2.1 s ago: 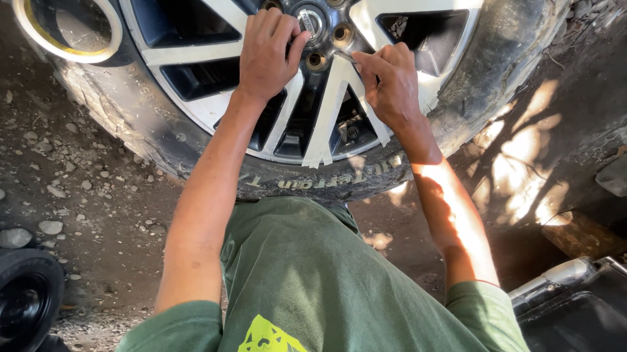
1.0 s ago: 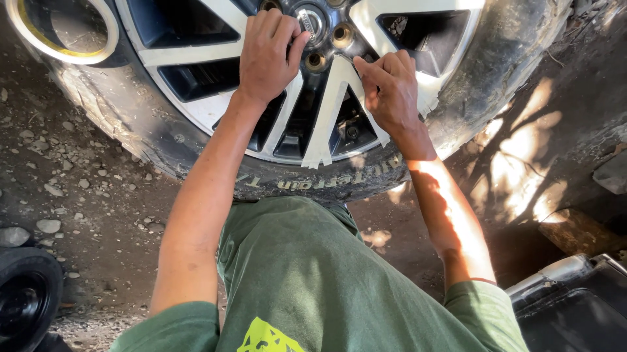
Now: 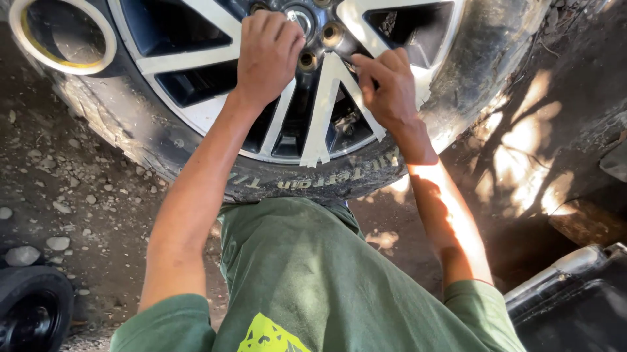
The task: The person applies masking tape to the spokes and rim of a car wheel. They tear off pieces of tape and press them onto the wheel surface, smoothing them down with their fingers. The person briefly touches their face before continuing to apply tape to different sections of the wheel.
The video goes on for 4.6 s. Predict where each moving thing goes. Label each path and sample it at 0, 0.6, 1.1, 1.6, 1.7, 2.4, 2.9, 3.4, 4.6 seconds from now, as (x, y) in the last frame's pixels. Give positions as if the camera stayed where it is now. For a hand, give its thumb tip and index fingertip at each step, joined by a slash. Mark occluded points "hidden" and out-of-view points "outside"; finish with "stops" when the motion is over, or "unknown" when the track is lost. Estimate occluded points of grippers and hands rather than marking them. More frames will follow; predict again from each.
small metal cutter blade: (350, 63) (365, 107) (354, 99) (350, 92) stops
left hand: (303, 41)/(297, 41) (313, 61)/(316, 59) (310, 48)/(314, 45) (304, 47)/(303, 47) (305, 46)/(303, 46) (294, 47)/(296, 46) (294, 43)/(297, 46) (307, 40)/(303, 35) (300, 23)/(280, 23)
right hand: (359, 72)/(354, 64) (368, 118)/(372, 109) (358, 110)/(362, 102) (352, 105)/(357, 97) (352, 105)/(357, 98) (351, 102)/(355, 94) stops

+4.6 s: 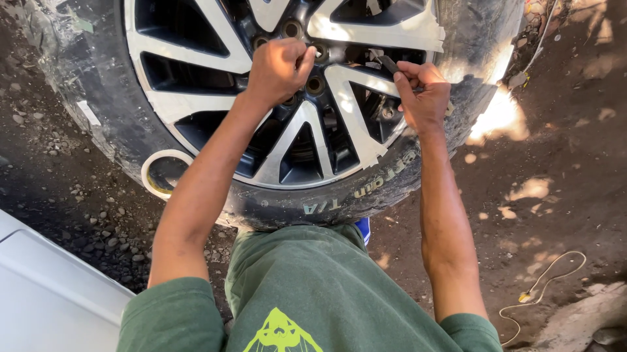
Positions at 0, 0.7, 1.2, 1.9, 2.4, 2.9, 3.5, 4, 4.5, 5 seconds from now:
small metal cutter blade: (390, 66) (390, 64) (375, 79) (344, 98) (341, 97) (342, 98) (344, 101) (346, 101) (345, 104) (346, 108)
left hand: (310, 51)/(297, 63) (312, 83)/(335, 64) (301, 99)/(311, 85) (282, 79)/(268, 90) stops
right hand: (397, 74)/(398, 65) (397, 74)/(399, 63) (380, 90)/(382, 85) (346, 105)/(351, 100) (343, 105)/(349, 99) (343, 107)/(348, 99) (349, 109)/(350, 99) (350, 110)/(351, 100) (349, 113)/(349, 103) (352, 116)/(350, 108)

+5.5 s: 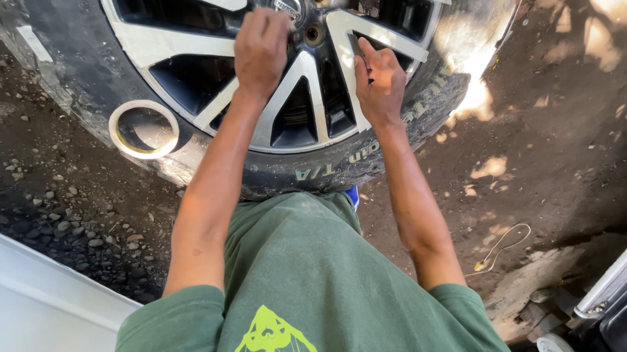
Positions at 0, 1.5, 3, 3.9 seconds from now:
small metal cutter blade: (356, 47) (350, 47) (352, 55) (354, 63)
left hand: (291, 24)/(285, 23) (315, 51)/(328, 29) (310, 49)/(337, 26) (295, 33)/(297, 36)
right hand: (356, 57)/(363, 39) (352, 59)/(353, 43) (354, 69)/(355, 54) (356, 76)/(358, 62)

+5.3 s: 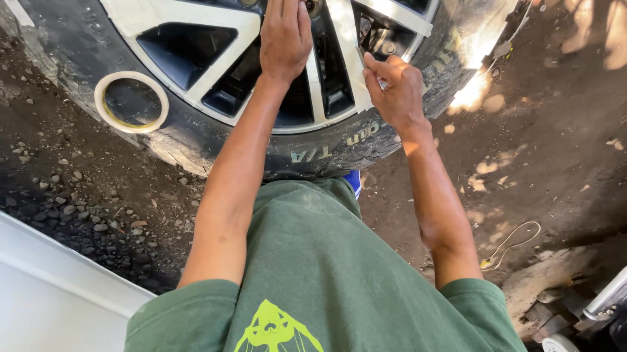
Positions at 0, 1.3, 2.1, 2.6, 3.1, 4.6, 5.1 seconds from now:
small metal cutter blade: (362, 56) (367, 67) (364, 72) (367, 71) (370, 74) outside outside
right hand: (365, 70)/(367, 56) (372, 78)/(372, 65) (372, 85)/(368, 72) (377, 84)/(373, 75) (380, 86)/(374, 77) outside outside

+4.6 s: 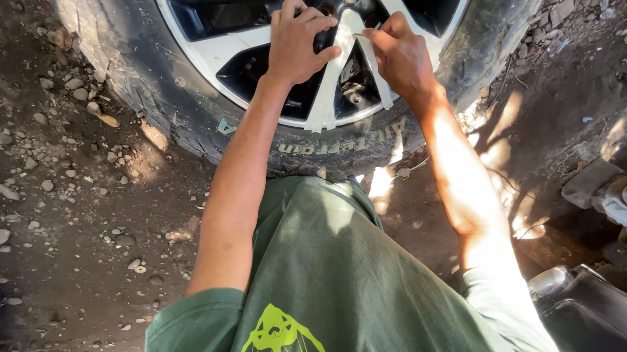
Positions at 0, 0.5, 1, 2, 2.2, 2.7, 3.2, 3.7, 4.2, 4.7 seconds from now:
small metal cutter blade: (360, 35) (359, 31) (362, 33) (335, 37) (349, 53) (389, 3) (389, 3) (389, 3) (389, 3) (421, 1)
left hand: (341, 52)/(333, 22) (342, 48)/(334, 19) (341, 47)/(333, 18) (224, 60)/(219, 49) (213, 128)/(205, 112) (337, 231)/(316, 186) (298, 143)/(288, 107) (411, 175)/(406, 114) (272, 52)/(278, 52) (359, 16)/(372, 20)
right hand: (372, 42)/(364, 32) (375, 40)/(365, 29) (376, 45)/(366, 30) (346, 41)/(353, 35) (353, 83)/(373, 54) (364, 246)/(407, 197) (371, 155)/(389, 128) (403, 151)/(416, 116) (396, 52)/(404, 44) (402, 25)/(408, 18)

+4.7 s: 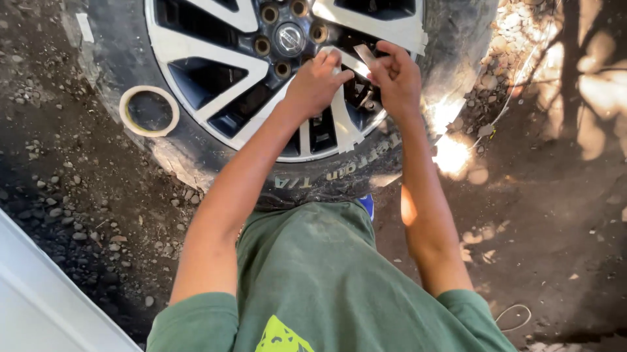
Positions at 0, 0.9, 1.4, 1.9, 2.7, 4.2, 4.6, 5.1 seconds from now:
thin strip of masking tape: hidden hidden hidden hidden (256, 113) (267, 121) (308, 119) (385, 102)
left hand: (335, 86)/(347, 81) (356, 81)/(353, 70) (366, 89)/(361, 79) unknown
right hand: (373, 68)/(377, 58) (397, 107)/(400, 85) (396, 101)/(396, 93) (354, 102)/(359, 97) (337, 73)/(340, 65) (324, 63)/(341, 58) (319, 127)/(323, 99) (384, 111)/(390, 106)

